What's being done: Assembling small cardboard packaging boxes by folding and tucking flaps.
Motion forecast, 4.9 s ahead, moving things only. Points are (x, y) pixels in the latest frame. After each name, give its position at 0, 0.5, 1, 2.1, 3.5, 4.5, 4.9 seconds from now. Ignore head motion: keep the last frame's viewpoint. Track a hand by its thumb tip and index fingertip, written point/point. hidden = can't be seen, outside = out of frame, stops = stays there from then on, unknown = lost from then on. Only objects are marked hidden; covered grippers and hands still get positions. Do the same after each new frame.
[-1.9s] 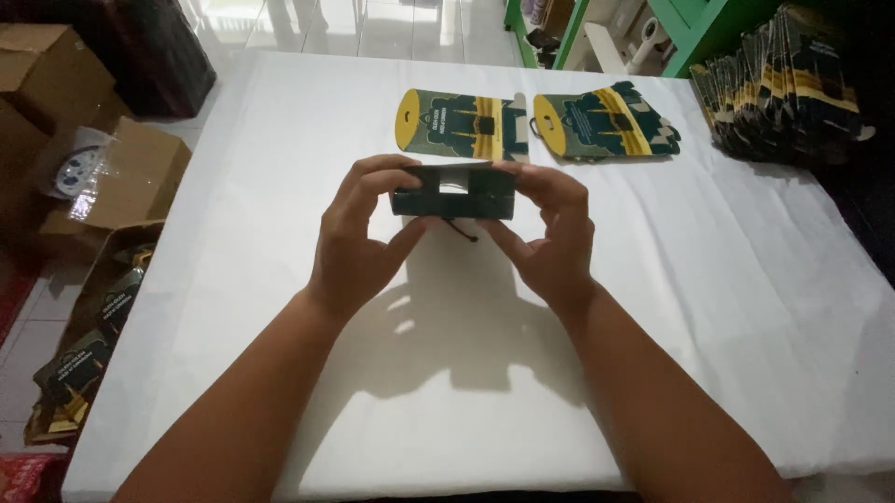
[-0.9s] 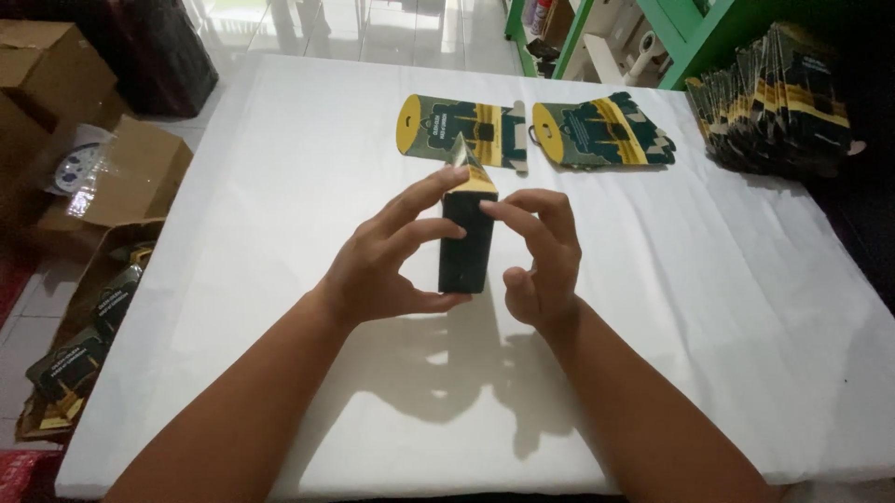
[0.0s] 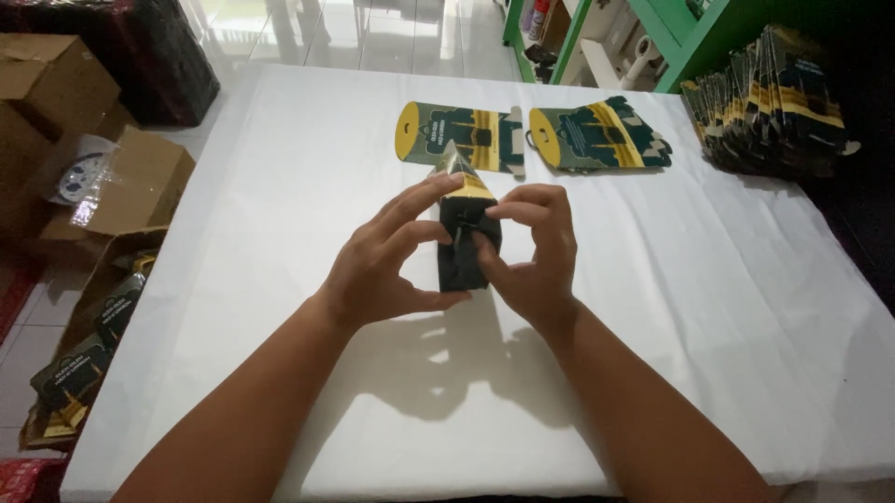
green and yellow cardboard gift box: (466, 226) (464, 223) (457, 218) (453, 227) (441, 203) (445, 234) (444, 226)
left hand: (473, 291)/(456, 244) (470, 290)/(456, 243) (471, 287)/(452, 233) (465, 264)/(429, 200) (456, 246)/(405, 155) (458, 283)/(422, 168) (445, 251)/(427, 214)
right hand: (476, 233)/(490, 216) (474, 232)/(487, 211) (466, 239)/(477, 200) (455, 271)/(477, 200) (476, 213)/(498, 171) (501, 284)/(484, 214) (479, 226)/(475, 206)

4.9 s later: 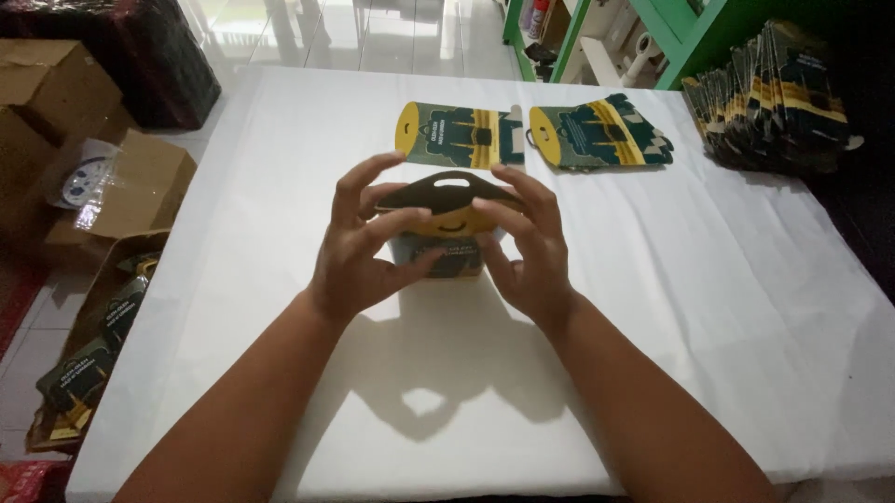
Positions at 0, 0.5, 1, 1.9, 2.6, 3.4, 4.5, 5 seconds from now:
green and yellow cardboard gift box: (445, 226) (446, 230) (447, 229) (446, 237) (459, 240) (227, 169) hidden hidden
left hand: (446, 251)/(427, 215) (426, 228)/(412, 203) (419, 229)/(404, 197) (422, 218)/(426, 212) (444, 223)/(455, 203) (199, 216)/(205, 217) (425, 223)/(424, 201) (437, 241)/(437, 227)
right hand: (480, 226)/(475, 206) (481, 222)/(493, 195) (480, 224)/(495, 195) (471, 231)/(494, 214) (474, 227)/(486, 195) (426, 283)/(430, 243) (462, 242)/(465, 231) (472, 170)/(468, 154)

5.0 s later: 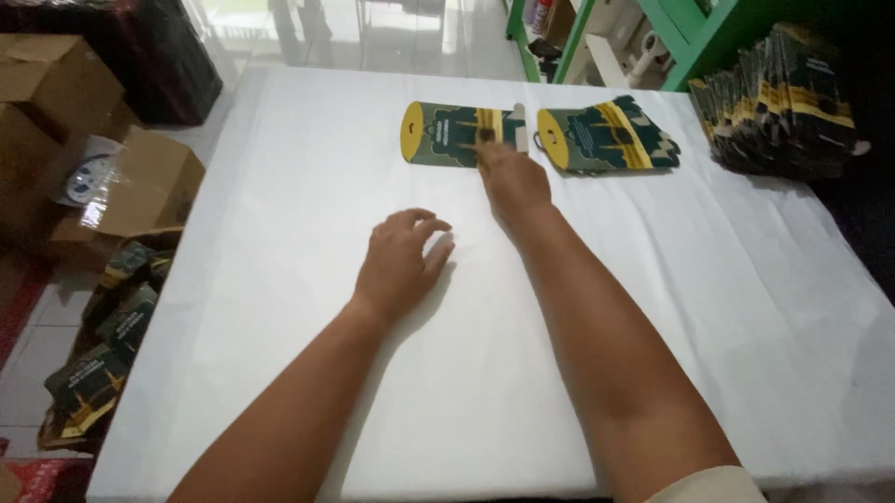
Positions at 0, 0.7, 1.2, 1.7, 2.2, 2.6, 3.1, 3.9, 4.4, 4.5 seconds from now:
green and yellow cardboard gift box: (461, 136) (455, 186) (457, 192) (446, 200) (458, 226) (457, 230) (457, 229) (470, 212) stops
left hand: (448, 242)/(447, 227) (411, 198)/(362, 165) (448, 223)/(434, 189) (484, 274)/(429, 159) (471, 271)/(376, 162) (428, 237)/(441, 219) (413, 223)/(430, 213) (461, 254)/(455, 210) (464, 251)/(465, 236) (463, 249)/(462, 236)
right hand: (481, 170)/(477, 153) (495, 204)/(498, 184) (485, 208)/(481, 190) (469, 248)/(458, 189) (485, 240)/(483, 196) (484, 233)/(464, 218) (511, 222)/(501, 212) (462, 253)/(471, 229) (467, 246)/(464, 238) (467, 243)/(470, 236)

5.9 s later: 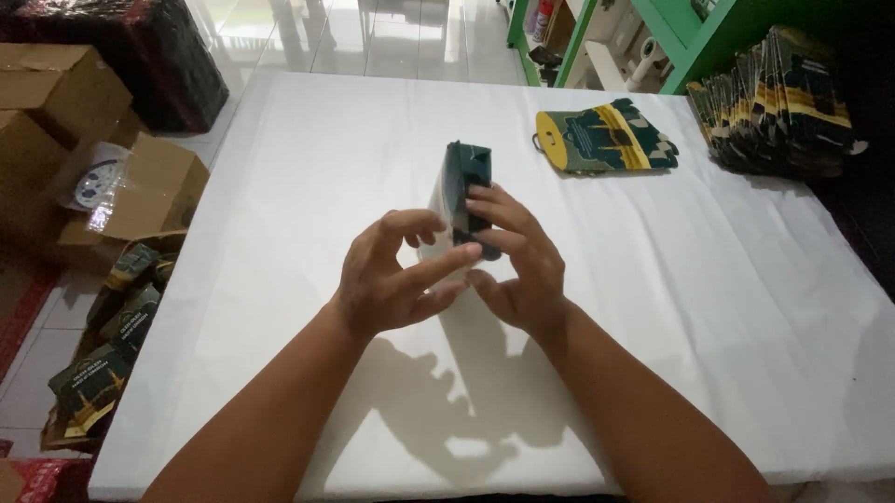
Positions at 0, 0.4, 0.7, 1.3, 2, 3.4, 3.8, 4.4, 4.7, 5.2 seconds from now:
green and yellow cardboard gift box: (464, 204) (459, 200) (445, 195) (448, 186) (469, 224) (450, 223) (439, 222) (441, 198) (444, 201) (450, 203)
left hand: (465, 275)/(475, 260) (459, 255)/(464, 243) (453, 254)/(460, 246) (428, 213)/(410, 189) (457, 249)/(427, 226) (451, 239)/(452, 227) (460, 247)/(452, 235) (435, 236)/(442, 192) (419, 220)/(411, 195) (457, 298)/(413, 180)
right hand: (465, 268)/(468, 240) (467, 247)/(468, 239) (459, 244)/(444, 234) (499, 249)/(529, 182) (476, 223)/(478, 230) (468, 228)/(473, 220) (461, 232)/(457, 218) (471, 228)/(468, 194) (478, 221)/(483, 190) (445, 264)/(472, 207)

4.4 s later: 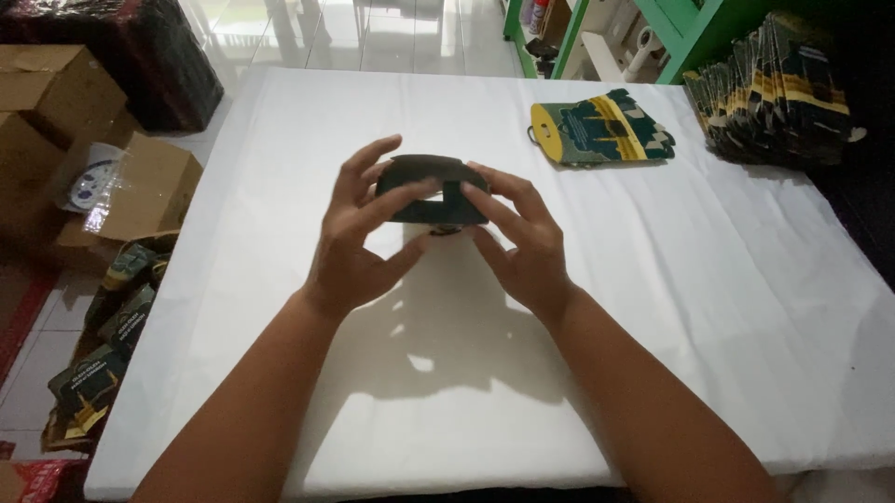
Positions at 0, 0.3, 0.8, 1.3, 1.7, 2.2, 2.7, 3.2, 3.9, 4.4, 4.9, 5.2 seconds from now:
green and yellow cardboard gift box: (434, 193) (437, 195) (442, 197) (461, 223) (458, 220) (454, 215) (455, 214) (450, 198) (445, 226) (441, 148) (442, 219) (427, 212)
left hand: (428, 231)/(434, 187) (412, 215)/(403, 190) (450, 293)/(403, 175) (463, 277)/(464, 236) (457, 271)/(452, 231) (460, 265)/(452, 225) (460, 263)/(452, 223) (463, 264)/(394, 157) (450, 257)/(424, 205) (402, 199)/(359, 154) (456, 257)/(386, 144) (462, 259)/(380, 152)
right hand: (465, 223)/(460, 188) (472, 215)/(476, 183) (439, 259)/(465, 201) (496, 237)/(481, 192) (465, 231)/(485, 187) (473, 220)/(481, 187) (471, 222)/(478, 183) (458, 232)/(497, 165) (466, 246)/(473, 202) (498, 187)/(592, 132) (461, 223)/(494, 157) (492, 222)/(464, 173)

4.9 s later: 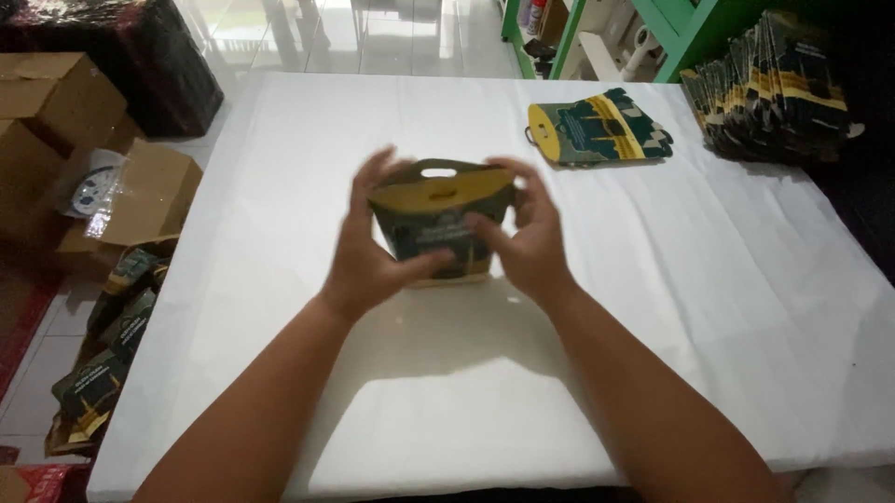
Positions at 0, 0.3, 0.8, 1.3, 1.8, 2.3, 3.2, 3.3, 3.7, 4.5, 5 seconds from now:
green and yellow cardboard gift box: (442, 221) (427, 214) (420, 211) (439, 224) (440, 225) (438, 221) (440, 225) (440, 227) (434, 226) (447, 212) outside
left hand: (455, 259)/(385, 147) (461, 261)/(379, 155) (452, 252)/(369, 152) (461, 272)/(413, 183) (436, 234)/(433, 214) (411, 221)/(395, 205) (401, 213)/(405, 214) (412, 214)/(411, 210) (446, 223)/(450, 203) (443, 243)/(385, 171) outside
right hand: (461, 225)/(493, 159) (492, 224)/(463, 176) (500, 198)/(496, 195) (494, 259)/(466, 235) (471, 223)/(469, 195) (483, 208)/(488, 190) (479, 215)/(486, 211) (470, 221)/(478, 223) (446, 229)/(444, 198) (450, 261)/(481, 179) (444, 281)/(437, 257)

